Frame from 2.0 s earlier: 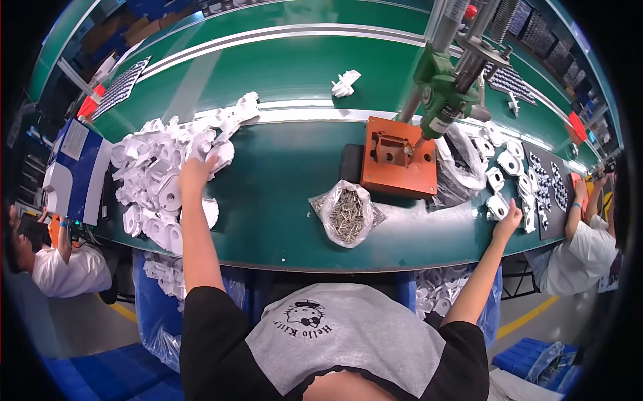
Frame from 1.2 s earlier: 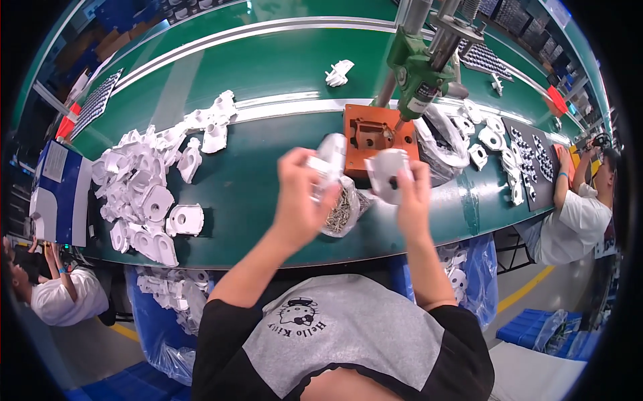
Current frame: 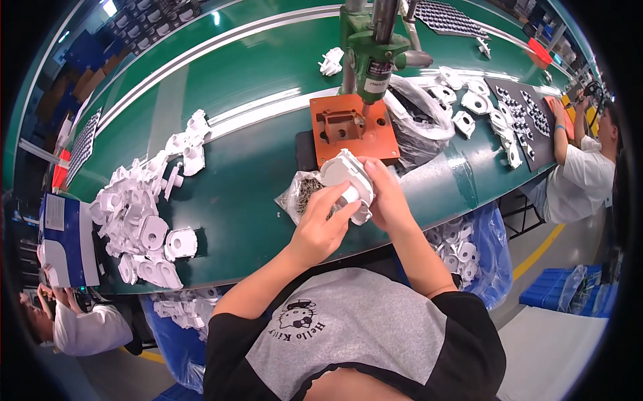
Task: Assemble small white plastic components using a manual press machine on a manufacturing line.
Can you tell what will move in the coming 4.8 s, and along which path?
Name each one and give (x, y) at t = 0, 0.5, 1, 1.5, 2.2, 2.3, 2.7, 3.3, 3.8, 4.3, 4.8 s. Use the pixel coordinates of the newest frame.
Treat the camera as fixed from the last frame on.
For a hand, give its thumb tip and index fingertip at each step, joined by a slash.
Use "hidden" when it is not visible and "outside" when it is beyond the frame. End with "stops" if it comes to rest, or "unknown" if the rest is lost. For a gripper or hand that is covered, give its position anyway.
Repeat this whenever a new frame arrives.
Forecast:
white plastic housing with tube socket: (343, 181) (351, 186) (381, 176) (358, 120) (350, 121) (352, 120) (353, 120) (340, 124) stops
white plastic cover plate: (360, 180) (361, 197) (373, 188) hidden hidden hidden hidden hidden hidden hidden hidden
small black plastic insert: hidden hidden hidden hidden (391, 107) (388, 109) (379, 111) (361, 122) stops
left hand: (341, 217)/(357, 202) (346, 222)/(358, 199) (348, 189)/(359, 175) (348, 137)/(347, 127) (347, 136)/(344, 129) (348, 136)/(345, 128) (353, 147)/(351, 132) (356, 165)/(344, 126) (351, 153)/(347, 125) (344, 144)/(347, 130) (352, 153)/(349, 128)
right hand: (367, 163)/(354, 160) (370, 171)/(354, 169) (399, 151)/(371, 160) (422, 114)/(423, 112) (398, 105)/(396, 99) (392, 109)/(391, 103) (384, 114)/(383, 108) (366, 131)/(364, 124) (343, 171)/(345, 165) (314, 188)/(316, 184) (337, 178)/(337, 172)

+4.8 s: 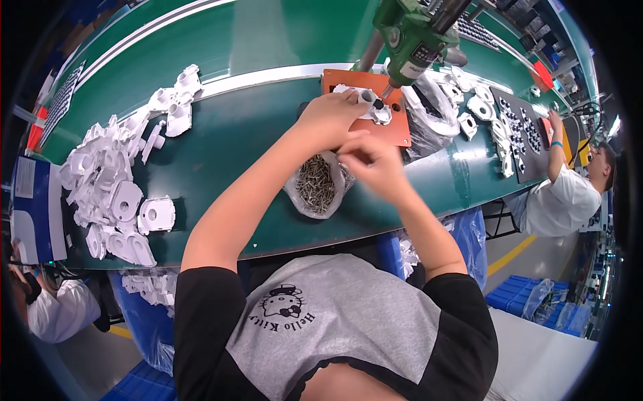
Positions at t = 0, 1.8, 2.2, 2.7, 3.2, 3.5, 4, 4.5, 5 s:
white plastic housing with tube socket: (365, 102) (378, 84) (406, 98) (340, 62) outside stops
white plastic housing with tube socket: (179, 120) (179, 120) (179, 120) (179, 120) (192, 123) (200, 124) (348, 166) (345, 161) (361, 136)
white plastic cover plate: (468, 125) (468, 125) (468, 125) (482, 109) (466, 126) (483, 134) (386, 149) (357, 159) (372, 150)
metal press lever with red knob: hidden (496, 116) (521, 57) outside outside hidden hidden hidden hidden
left hand: (361, 134)/(361, 107) (357, 147)/(358, 107) (374, 129)/(357, 94) (337, 79)/(319, 64) (193, 86)/(186, 80) (196, 110)/(186, 111) (337, 146)/(348, 139) (339, 154)/(342, 138) (345, 143)/(330, 117)
right hand: (344, 158)/(345, 150) (557, 174)/(539, 163) (591, 82)/(579, 66) (464, 111)/(477, 103) (460, 128)/(467, 134) (478, 134)/(487, 132) (391, 192)/(415, 120) (353, 190)/(361, 137) (349, 177)/(382, 123)

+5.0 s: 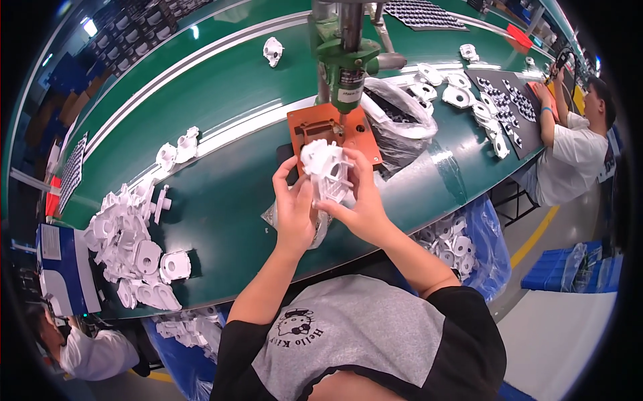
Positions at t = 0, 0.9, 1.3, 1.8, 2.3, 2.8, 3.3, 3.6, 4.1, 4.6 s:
white plastic housing with tube socket: (323, 168) (321, 132) (328, 132) (324, 137) (324, 137) (329, 131) stops
white plastic housing with tube socket: (187, 145) (187, 145) (187, 145) (187, 145) (219, 179) (214, 193) stops
white plastic housing with tube socket: (167, 155) (167, 155) (167, 155) (167, 155) (189, 175) (188, 190) stops
small black plastic insert: hidden hidden hidden (366, 110) (342, 129) (337, 131) stops
left hand: (306, 180)/(294, 158) (317, 149)/(320, 140) (324, 149)/(327, 140) (232, 116)/(211, 105) (224, 194)/(209, 169) (320, 144)/(327, 127) (319, 144)/(320, 123) stops
right hand: (319, 209)/(339, 151) (391, 108)/(394, 104) (392, 104)/(396, 100) (370, 111)/(369, 110) (344, 125)/(351, 122) (337, 161)/(338, 158) (312, 204)/(306, 197) (309, 192)/(309, 188) (307, 204)/(309, 197) (341, 159)/(333, 155)

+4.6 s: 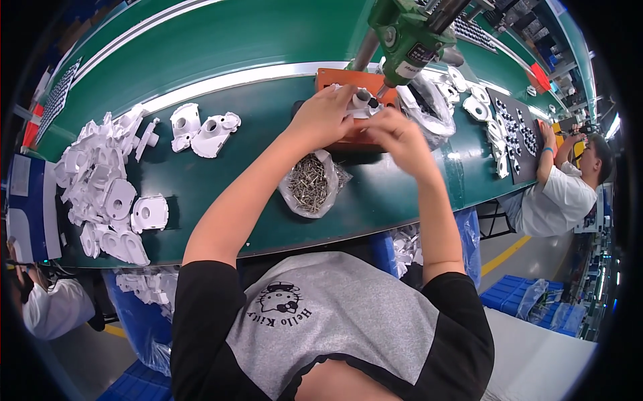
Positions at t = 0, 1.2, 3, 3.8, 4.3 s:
white plastic housing with tube socket: (360, 102) (363, 102) (380, 90) (360, 13) (395, 5)
white plastic cover plate: hidden hidden hidden (444, 90) (462, 85)
metal press lever with red knob: hidden hidden (482, 124) (446, 32) (446, 32)
left hand: (351, 115)/(352, 90) (359, 123)/(358, 105) (361, 138)/(352, 101) (284, 53)/(274, 41) (230, 137)/(222, 112)
right hand: (370, 132)/(363, 126) (378, 98)/(383, 93) (528, 196)/(502, 192) (428, 91)/(434, 85) (451, 90)/(472, 92)

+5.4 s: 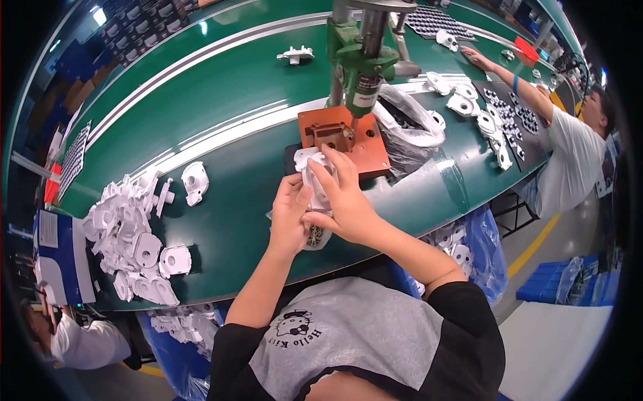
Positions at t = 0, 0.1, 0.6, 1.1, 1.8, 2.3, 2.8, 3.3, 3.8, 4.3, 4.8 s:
white plastic housing with tube socket: (310, 175) (312, 172) (339, 136) (338, 138) (333, 139) (336, 137) (334, 139) stops
small black plastic insert: hidden hidden hidden hidden hidden (407, 117) (348, 135) (348, 136) (327, 141) stops
left hand: (303, 183)/(307, 175) (309, 180)/(309, 171) (327, 149)/(335, 137) (338, 151)/(341, 141) (337, 155)/(341, 143) (341, 149)/(344, 141) (352, 173)/(345, 144) (353, 175)/(348, 142) (336, 153)/(347, 141) stops
right hand: (306, 215)/(315, 160) (312, 212)/(324, 151) (409, 119)/(409, 114) (402, 117)/(404, 112) (412, 113)/(409, 104) (410, 115)/(411, 113) (358, 129)/(361, 129) (355, 129)/(361, 117) (315, 219)/(311, 212) (314, 214)/(312, 210) (319, 206)/(317, 201)

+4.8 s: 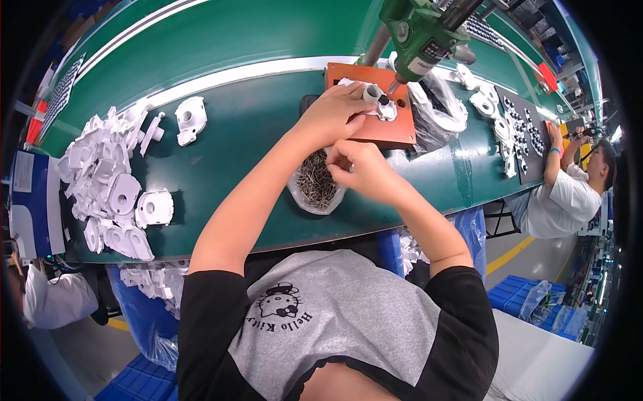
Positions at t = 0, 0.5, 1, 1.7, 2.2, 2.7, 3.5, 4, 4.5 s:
white plastic housing with tube socket: (371, 99) (371, 99) (370, 100) (369, 100) (381, 102) (348, 95) (357, 95) (288, 47) (280, 30)
white plastic cover plate: hidden hidden hidden hidden hidden hidden hidden (467, 136) (460, 156)
metal press lever with red knob: hidden hidden hidden hidden hidden hidden (441, 17) outside hidden
left hand: (361, 116)/(371, 106) (364, 120)/(373, 106) (364, 121)/(370, 107) (365, 123)/(371, 107) (371, 126)/(377, 107) (390, 143)/(399, 125) (361, 104)/(360, 85) (296, 45)/(274, 34) (192, 119)/(195, 108)
right hand: (334, 167)/(333, 161) (413, 99)/(408, 84) (388, 96)/(390, 92) (388, 117)/(386, 98) (501, 31)/(499, 20) unknown

